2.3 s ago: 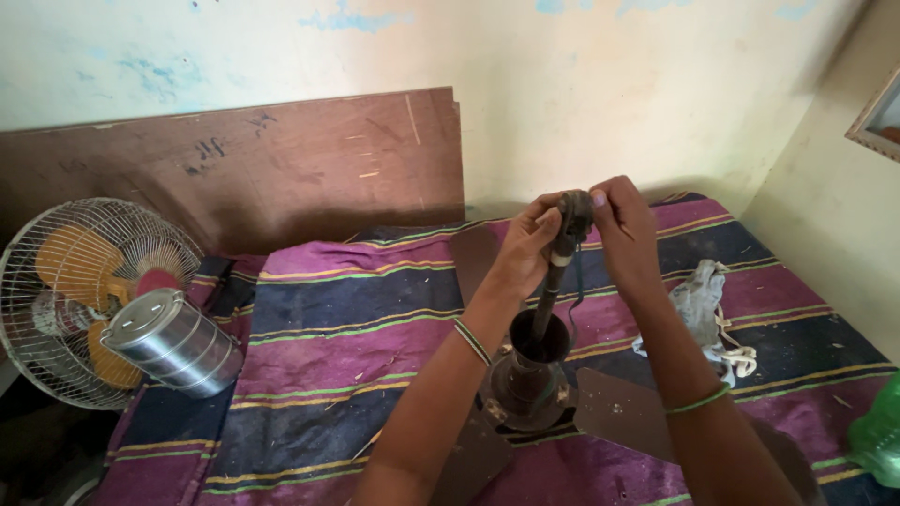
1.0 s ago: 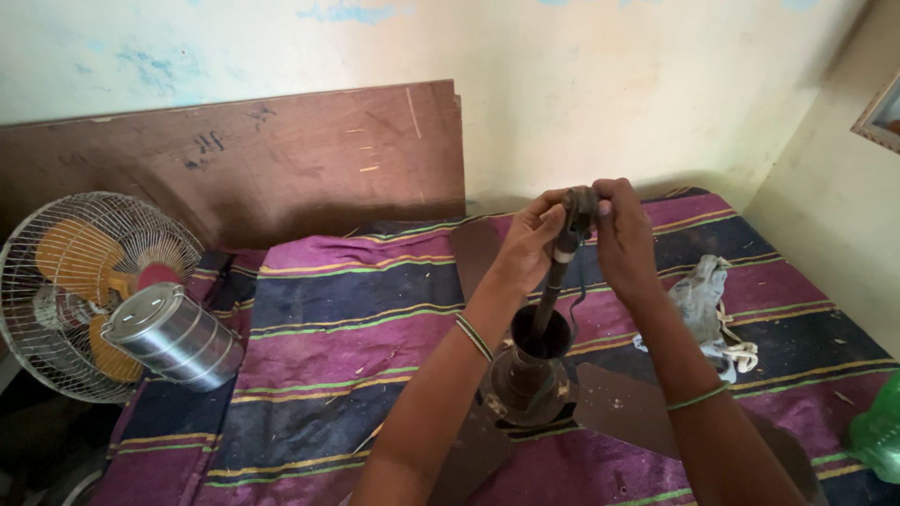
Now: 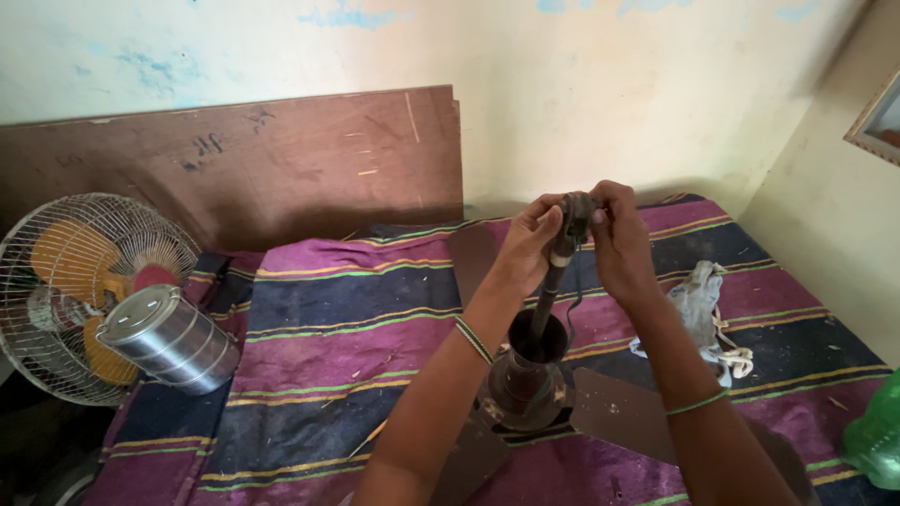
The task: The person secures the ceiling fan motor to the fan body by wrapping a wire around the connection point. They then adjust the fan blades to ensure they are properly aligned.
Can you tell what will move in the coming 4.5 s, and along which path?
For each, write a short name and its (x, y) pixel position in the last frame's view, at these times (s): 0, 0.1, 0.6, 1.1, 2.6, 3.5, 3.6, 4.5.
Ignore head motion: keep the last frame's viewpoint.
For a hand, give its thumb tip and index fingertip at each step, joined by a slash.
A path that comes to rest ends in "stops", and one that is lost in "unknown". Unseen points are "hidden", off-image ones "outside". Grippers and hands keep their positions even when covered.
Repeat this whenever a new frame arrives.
left hand: (553, 211)/(569, 202) (554, 210)/(569, 203) (555, 208)/(568, 200) (555, 208)/(571, 202) (556, 209)/(572, 195) (559, 238)/(551, 221) (561, 240)/(551, 225) (562, 203)/(558, 186)
right hand: (598, 208)/(597, 193) (596, 208)/(594, 194) (595, 213)/(594, 191) (596, 199)/(591, 196) (597, 196)/(587, 194) (584, 238)/(583, 217) (582, 236)/(583, 220) (592, 203)/(595, 182)

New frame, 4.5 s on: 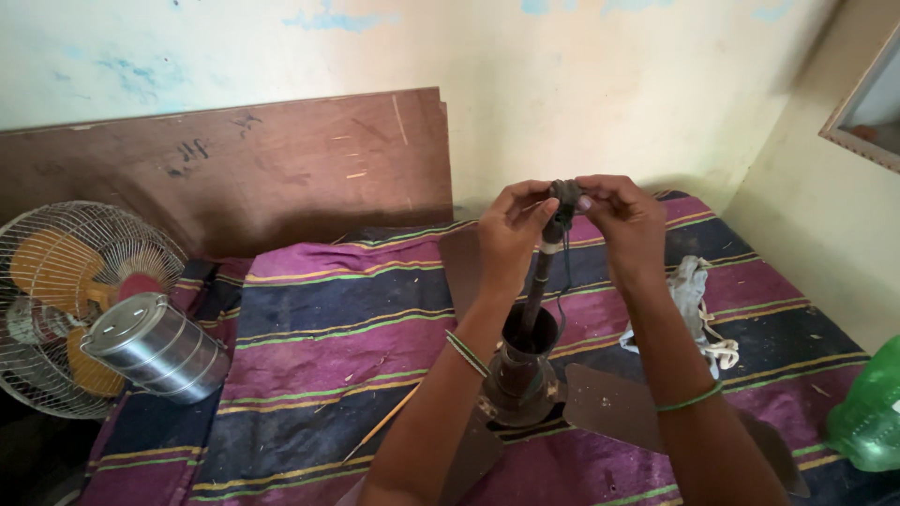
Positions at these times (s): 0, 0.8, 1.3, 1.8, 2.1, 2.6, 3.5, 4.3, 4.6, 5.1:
brown ceiling fan with downrod: (526, 337) (528, 338) (527, 337) (526, 334) (529, 336) (528, 336) (528, 339) (533, 337) (537, 337) (550, 338)
left hand: (551, 202)/(546, 186) (551, 202)/(549, 188) (542, 216)/(538, 192) (545, 230)/(537, 217) (548, 233)/(541, 220) (550, 236)/(542, 222) (550, 243)/(542, 230) (554, 235)/(542, 224) (557, 233)/(543, 214) (633, 460)/(641, 444)
right hand: (580, 201)/(582, 181) (584, 202)/(580, 188) (589, 208)/(585, 188) (571, 229)/(570, 215) (574, 231)/(572, 218) (573, 230)/(570, 222) (582, 238)/(579, 220) (582, 247)/(577, 210) (596, 251)/(591, 218) (649, 298)/(637, 279)

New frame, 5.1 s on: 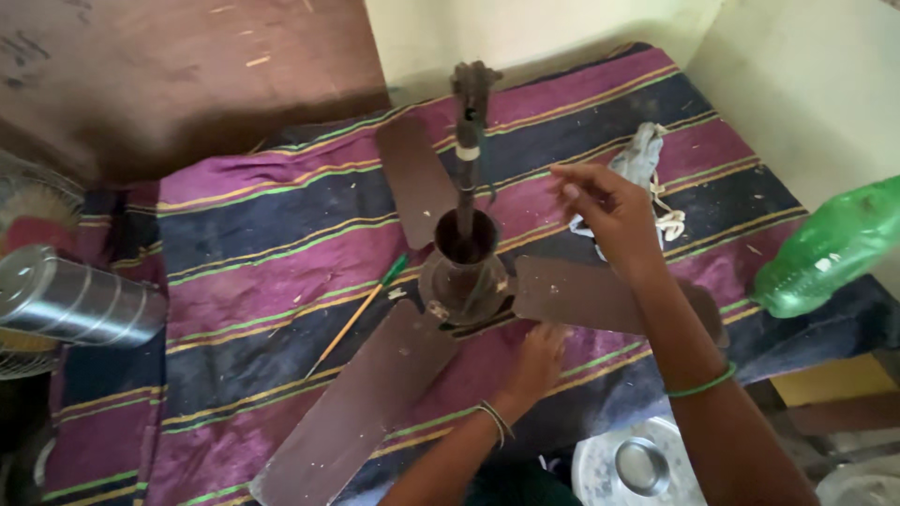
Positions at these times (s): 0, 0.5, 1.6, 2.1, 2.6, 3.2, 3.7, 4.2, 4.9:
brown ceiling fan with downrod: (465, 246) (465, 246) (450, 253) (437, 256) stops
left hand: (564, 344)/(571, 330) (554, 379)/(555, 366) (436, 146)/(423, 131) (426, 141)/(420, 129) (433, 147)/(427, 134) (438, 149)/(431, 139) (434, 151)/(430, 134) (432, 158)/(429, 136) (433, 159)/(426, 147)
right hand: (569, 192)/(558, 172) (583, 195)/(567, 181) (471, 132)/(481, 91) (455, 141)/(464, 138) (457, 143)/(460, 130) (461, 144)/(464, 139) (482, 141)/(467, 118) (484, 142)/(461, 137) (486, 143)/(461, 137)

